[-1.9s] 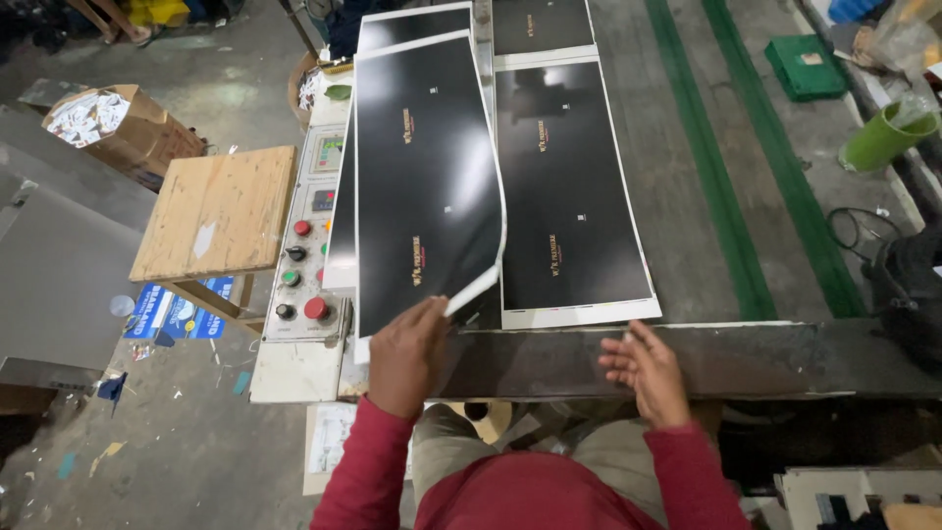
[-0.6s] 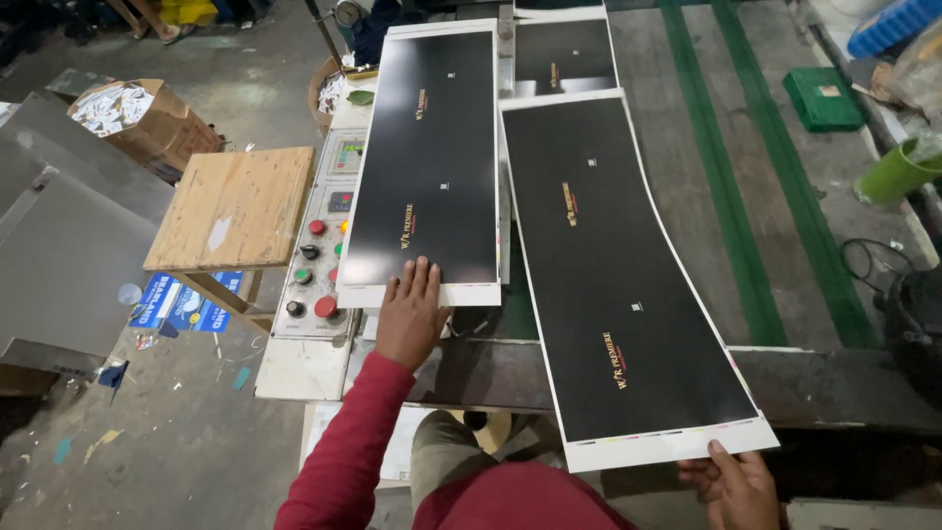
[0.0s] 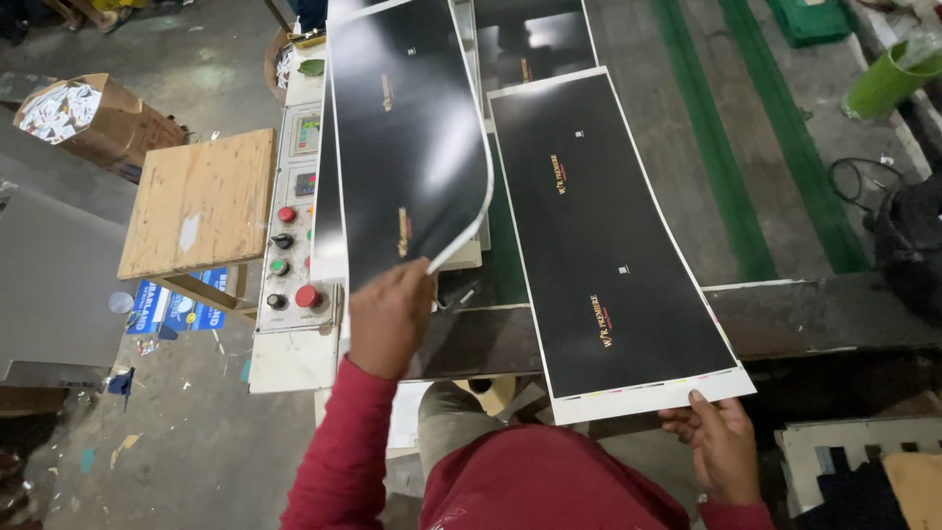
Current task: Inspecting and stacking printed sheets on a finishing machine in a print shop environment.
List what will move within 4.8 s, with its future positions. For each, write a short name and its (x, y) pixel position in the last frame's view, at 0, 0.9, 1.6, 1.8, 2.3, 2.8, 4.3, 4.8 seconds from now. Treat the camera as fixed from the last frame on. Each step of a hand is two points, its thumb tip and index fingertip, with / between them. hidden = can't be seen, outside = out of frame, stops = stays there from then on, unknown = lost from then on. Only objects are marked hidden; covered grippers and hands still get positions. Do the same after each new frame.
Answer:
black printed sheet with white border: (596, 233) (550, 203) outside stops
black printed sheet with white border: (405, 140) (403, 159) (398, 167) (431, 185) (495, 205) (592, 215) (584, 219) (562, 173)
black printed sheet with white border: hidden hidden (303, 175) (303, 175) (303, 175) (303, 175) (418, 152) (408, 163)
left hand: (428, 273)/(423, 259) (416, 284)/(414, 277) (447, 305)/(444, 291) (515, 333)/(508, 325) (489, 306)/(481, 296) (448, 278)/(404, 232) (439, 281)/(438, 273) (440, 287)/(441, 280)
right hand: (698, 394)/(692, 386) (635, 365)/(628, 354) (614, 330)/(612, 307) (568, 351)/(560, 321) (625, 349)/(618, 331) (713, 383)/(707, 368) (661, 384)/(655, 377) (627, 305)/(628, 300)

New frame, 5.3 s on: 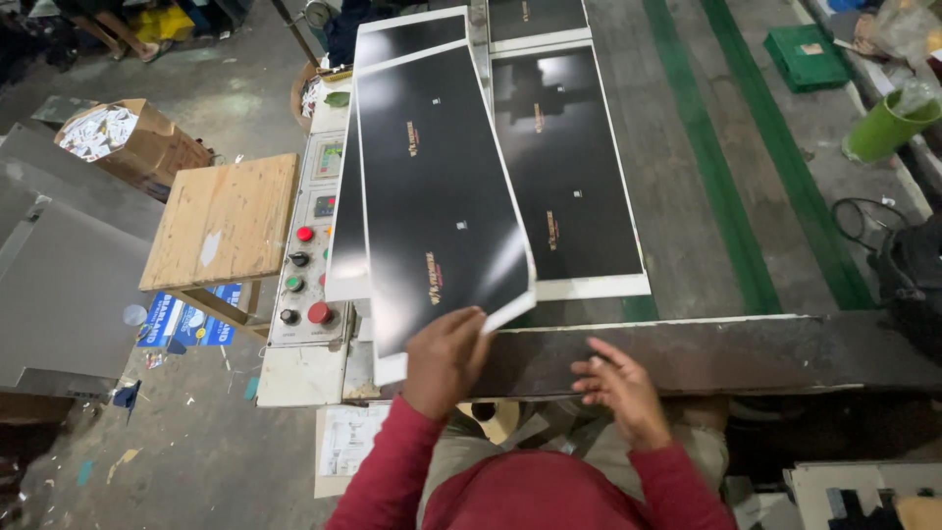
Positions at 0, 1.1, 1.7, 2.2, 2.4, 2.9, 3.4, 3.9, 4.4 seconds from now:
black printed sheet with white border: (437, 199) (587, 253) (601, 260) (599, 248) (585, 239) (561, 197) (556, 56) stops
black printed sheet with white border: (409, 35) (409, 35) (413, 159) (428, 184) (426, 184) (420, 186) (444, 199) (510, 214) (584, 238)
left hand: (484, 329)/(483, 315) (460, 302)/(424, 257) (430, 271)/(425, 259) (443, 300)/(443, 290) (441, 300)/(441, 289) (438, 303)/(439, 298) (507, 336)/(506, 322) (504, 322)/(495, 293) (460, 297)/(420, 250)
right hand: (595, 364)/(591, 339) (707, 416)/(702, 404) (703, 420)/(698, 408) (684, 413)/(676, 405) (658, 401)/(654, 392) (624, 323)/(625, 318) (585, 361)/(579, 338) (631, 360)/(625, 346) (703, 399)/(695, 385)

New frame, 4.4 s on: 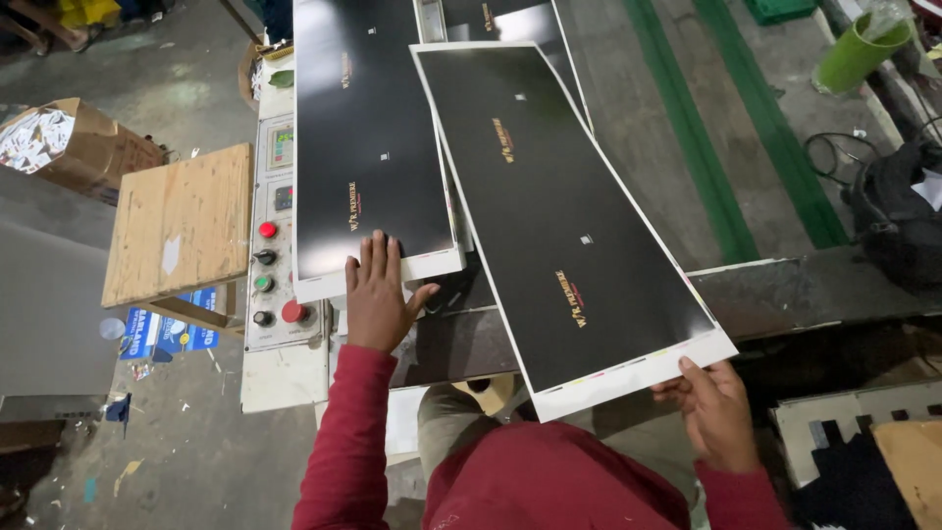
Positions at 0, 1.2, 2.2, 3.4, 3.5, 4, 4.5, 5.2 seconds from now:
black printed sheet with white border: (556, 213) (560, 230) (485, 31) stops
black printed sheet with white border: (368, 130) (382, 168) (378, 174) (552, 208) (562, 211) (580, 228) (573, 221) (531, 191)
black printed sheet with white border: hidden hidden (361, 128) (361, 128) (361, 128) (368, 139) (383, 164) (379, 169)
left hand: (436, 284)/(390, 240) (420, 297)/(419, 287) (415, 305)/(418, 295) (427, 275)/(388, 240) (437, 287)/(386, 244) (404, 270)/(398, 256) (423, 290)/(419, 279) (421, 296)/(422, 290)
right hand: (688, 363)/(680, 349) (675, 372)/(671, 361) (611, 291)/(621, 276) (677, 356)/(671, 350) (686, 361)/(680, 355) (690, 373)/(684, 368) (675, 372)/(667, 365) (611, 327)/(610, 324)

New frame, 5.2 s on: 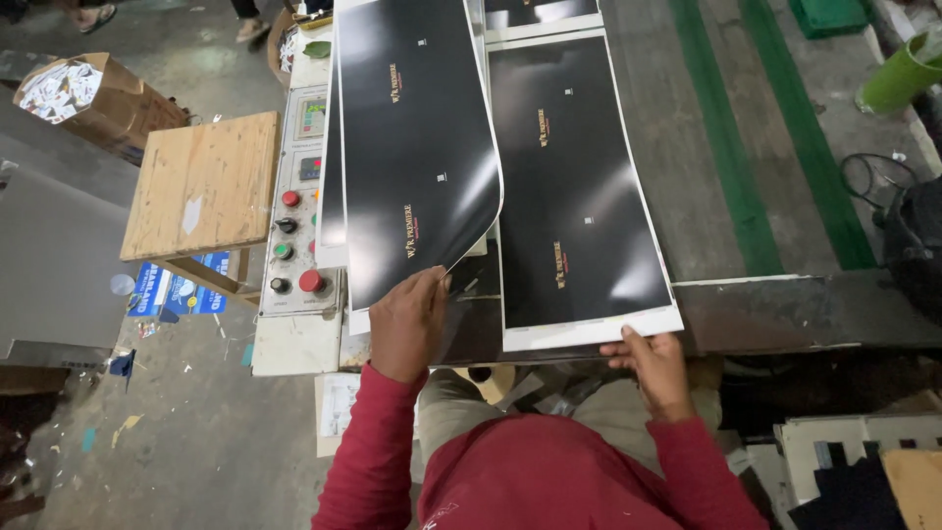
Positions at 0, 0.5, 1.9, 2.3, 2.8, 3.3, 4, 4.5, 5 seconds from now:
black printed sheet with white border: (570, 184) (555, 30) (555, 30) (555, 30) (555, 30) (555, 30) (555, 30) hidden hidden
black printed sheet with white border: (414, 150) (425, 160) (609, 235) (613, 234) (622, 228) (596, 210) (590, 49) stops
black printed sheet with white border: hidden (332, 174) (332, 174) (412, 140) (424, 152) (421, 149) (411, 155) (484, 186) (559, 216)
left hand: (445, 281)/(445, 276) (465, 305)/(464, 294) (436, 282)/(416, 238) (423, 255)/(421, 244) (441, 270)/(444, 260) (437, 272)/(438, 264) (442, 287)/(443, 279) (573, 355)/(564, 320) (442, 250)/(423, 220)
right hand: (628, 330)/(627, 327) (624, 321)/(626, 303) (720, 389)/(712, 377) (713, 392)/(706, 376) (702, 390)/(696, 379) (659, 365)/(652, 356) (640, 296)/(646, 278) (596, 325)/(588, 321) (699, 362)/(692, 350)

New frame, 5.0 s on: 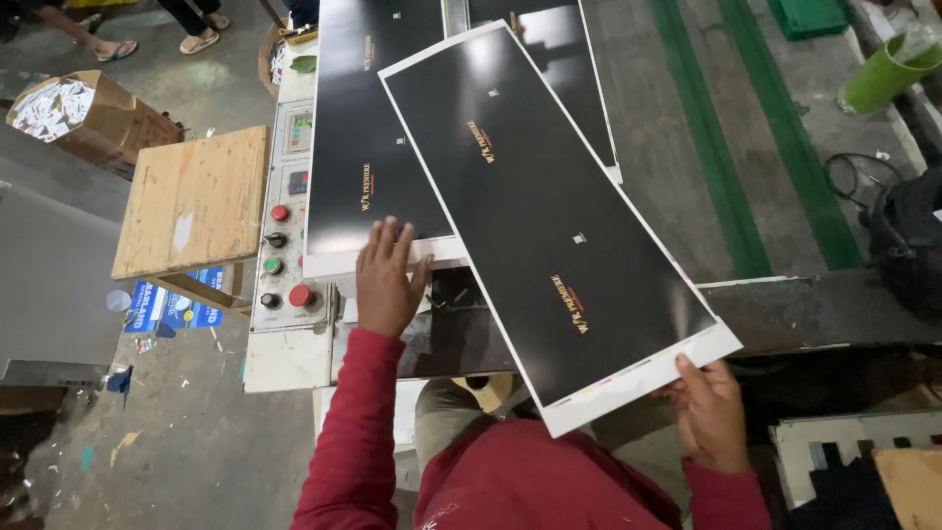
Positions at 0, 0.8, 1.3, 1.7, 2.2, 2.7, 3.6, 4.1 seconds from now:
black printed sheet with white border: (542, 221) (605, 248) (594, 234) (576, 217) (559, 170) (517, 4) stops
black printed sheet with white border: (361, 125) (386, 127) (396, 155) (395, 161) (397, 163) (433, 189) (605, 209) (599, 230)
left hand: (428, 256)/(408, 227) (401, 249)/(395, 233) (426, 279)/(424, 269) (421, 284)/(418, 277) (431, 290)/(432, 283) (528, 341)/(522, 328) (456, 272)/(410, 223) (408, 246)/(399, 237)
right hand: (684, 362)/(678, 350) (726, 393)/(717, 384) (696, 383)/(689, 380) (644, 372)/(638, 365) (615, 296)/(617, 294) (574, 349)/(562, 321) (735, 366)/(723, 366) (721, 384)/(710, 384)

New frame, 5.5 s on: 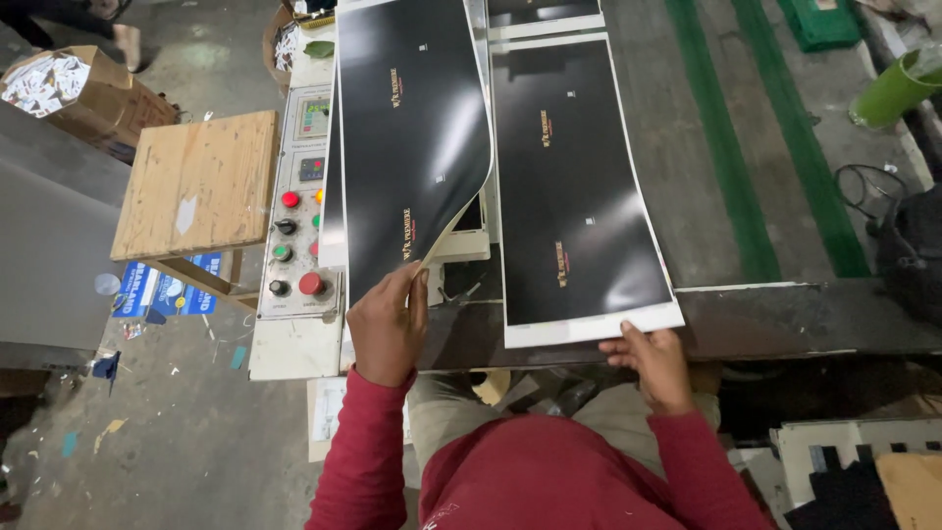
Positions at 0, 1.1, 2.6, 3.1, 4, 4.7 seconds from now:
black printed sheet with white border: (571, 184) (606, 65) stops
black printed sheet with white border: (412, 150) (530, 193) (612, 234) (589, 225) (548, 132) (548, 132)
black printed sheet with white border: hidden (375, 125) (422, 155) (412, 158) (411, 168) (483, 172)
left hand: (420, 273)/(422, 268) (489, 289)/(477, 257) (443, 274)/(439, 267) (429, 285)/(425, 278) (465, 312)/(460, 298) (468, 286)/(462, 256)
right hand: (628, 327)/(629, 321) (628, 344)/(619, 332) (681, 389)/(673, 382) (639, 378)/(635, 372) (598, 321)/(591, 302) (623, 321)/(620, 319)

